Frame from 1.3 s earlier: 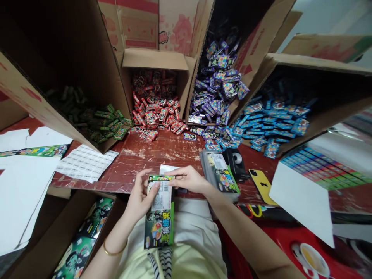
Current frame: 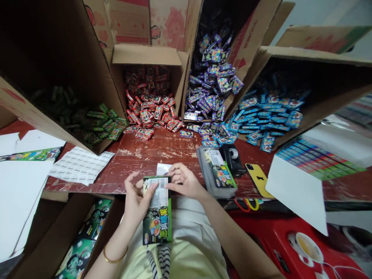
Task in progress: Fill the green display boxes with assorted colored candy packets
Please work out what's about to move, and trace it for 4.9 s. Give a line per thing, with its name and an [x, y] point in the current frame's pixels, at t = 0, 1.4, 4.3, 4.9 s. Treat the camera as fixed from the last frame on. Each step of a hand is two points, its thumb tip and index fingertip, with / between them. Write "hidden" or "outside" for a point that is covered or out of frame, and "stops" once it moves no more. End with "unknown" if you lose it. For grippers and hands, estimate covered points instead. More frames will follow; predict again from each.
green and black candy package: [157, 211] [155, 215] [128, 171] [128, 171]
left hand: [155, 185]/[142, 172] [150, 183]/[144, 180] [103, 177]/[98, 169] [98, 172]/[95, 172]
right hand: [165, 188]/[170, 175] [165, 182]/[159, 178] unknown

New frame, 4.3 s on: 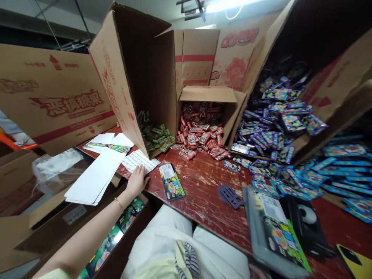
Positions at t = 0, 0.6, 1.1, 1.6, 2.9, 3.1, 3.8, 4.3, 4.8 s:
white label sheet: [139, 161] [138, 162] [173, 199] [211, 202] [252, 268] [251, 265] [232, 259] [233, 259] [235, 265]
left hand: [150, 176]/[148, 169] [147, 172]/[145, 171] [158, 180]/[160, 182] [195, 209]/[201, 192] [214, 221]/[216, 225] [213, 214]/[213, 213] [211, 210]/[204, 205] [212, 206]/[206, 206] [203, 202]/[194, 208]

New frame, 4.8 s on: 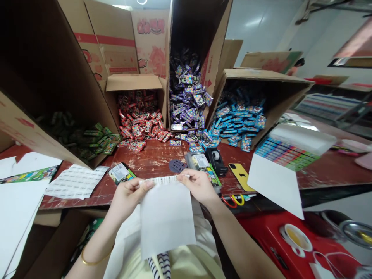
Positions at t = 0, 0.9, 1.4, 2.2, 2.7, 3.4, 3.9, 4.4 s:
green and black candy package: [123, 175] [123, 175] [123, 175] [123, 175] [125, 177] [134, 213] [139, 216] [140, 219]
white label sheet: [167, 215] [160, 202] [164, 191] [169, 188] [160, 192] stops
purple slotted disc: [177, 167] [177, 167] [174, 165] [171, 183] [167, 181] stops
left hand: [152, 182]/[147, 192] [147, 180]/[146, 187] [152, 178]/[148, 183] [156, 177]/[155, 170] [124, 188]/[117, 184] [131, 180]/[128, 180] [133, 184]/[134, 184] [138, 187]/[133, 187]
right hand: [178, 177]/[181, 183] [176, 173]/[182, 183] [178, 168]/[177, 164] [172, 190]/[172, 182] [133, 181]/[136, 175] [158, 195]/[159, 189] [177, 173]/[176, 172] [174, 172]/[170, 163]

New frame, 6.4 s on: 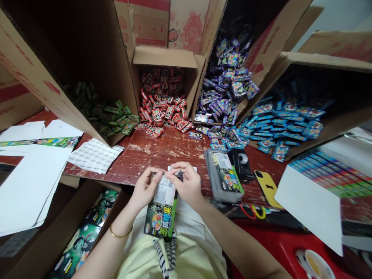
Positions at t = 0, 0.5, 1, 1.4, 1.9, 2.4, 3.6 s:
green and black candy package: [162, 207] [159, 207] [159, 208] [162, 206] [175, 199] [175, 219] [170, 221]
left hand: [161, 174]/[161, 175] [165, 181]/[160, 175] [166, 180]/[159, 176] [170, 197]/[164, 180] [151, 175]/[142, 160] [178, 197]/[164, 176] [167, 181]/[167, 183]
right hand: [167, 175]/[173, 167] [166, 168]/[171, 158] [160, 174]/[164, 160] [168, 171]/[168, 162] [180, 223]/[181, 182] [189, 175]/[194, 160] [179, 179]/[183, 167]

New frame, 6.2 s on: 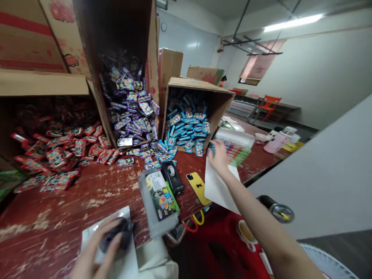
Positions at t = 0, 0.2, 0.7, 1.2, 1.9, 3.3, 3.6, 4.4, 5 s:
green and black candy package: [162, 195] [161, 193] [156, 202] outside outside [75, 278] outside outside [92, 278]
left hand: [119, 240]/[118, 223] [171, 237]/[170, 206] [155, 212]/[140, 193] outside/[135, 246] [122, 277]/outside [75, 260]/[81, 263] [86, 259]/[90, 259] [37, 246]/[37, 248] outside/[75, 259]
right hand: [205, 152]/[202, 144] [153, 175]/[151, 172] [146, 184]/[152, 182] [128, 257]/[142, 261] [150, 226]/[156, 232] [129, 249]/[127, 213] [101, 230]/[110, 224] outside/[101, 241] [114, 243]/[108, 238]

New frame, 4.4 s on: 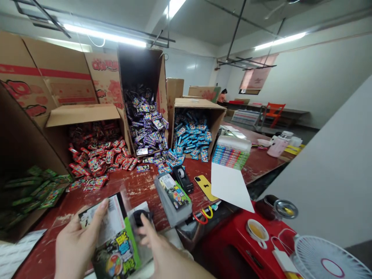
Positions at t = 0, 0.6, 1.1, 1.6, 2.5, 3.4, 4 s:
green and black candy package: [110, 240] [137, 233] hidden hidden [121, 265] [123, 274] [120, 274]
blue candy packet: hidden hidden hidden [174, 158] [126, 190] [133, 207] [133, 209]
left hand: [112, 203]/[105, 211] [124, 228]/[125, 222] unknown
right hand: outside/[141, 210] [149, 211]/[142, 213] unknown

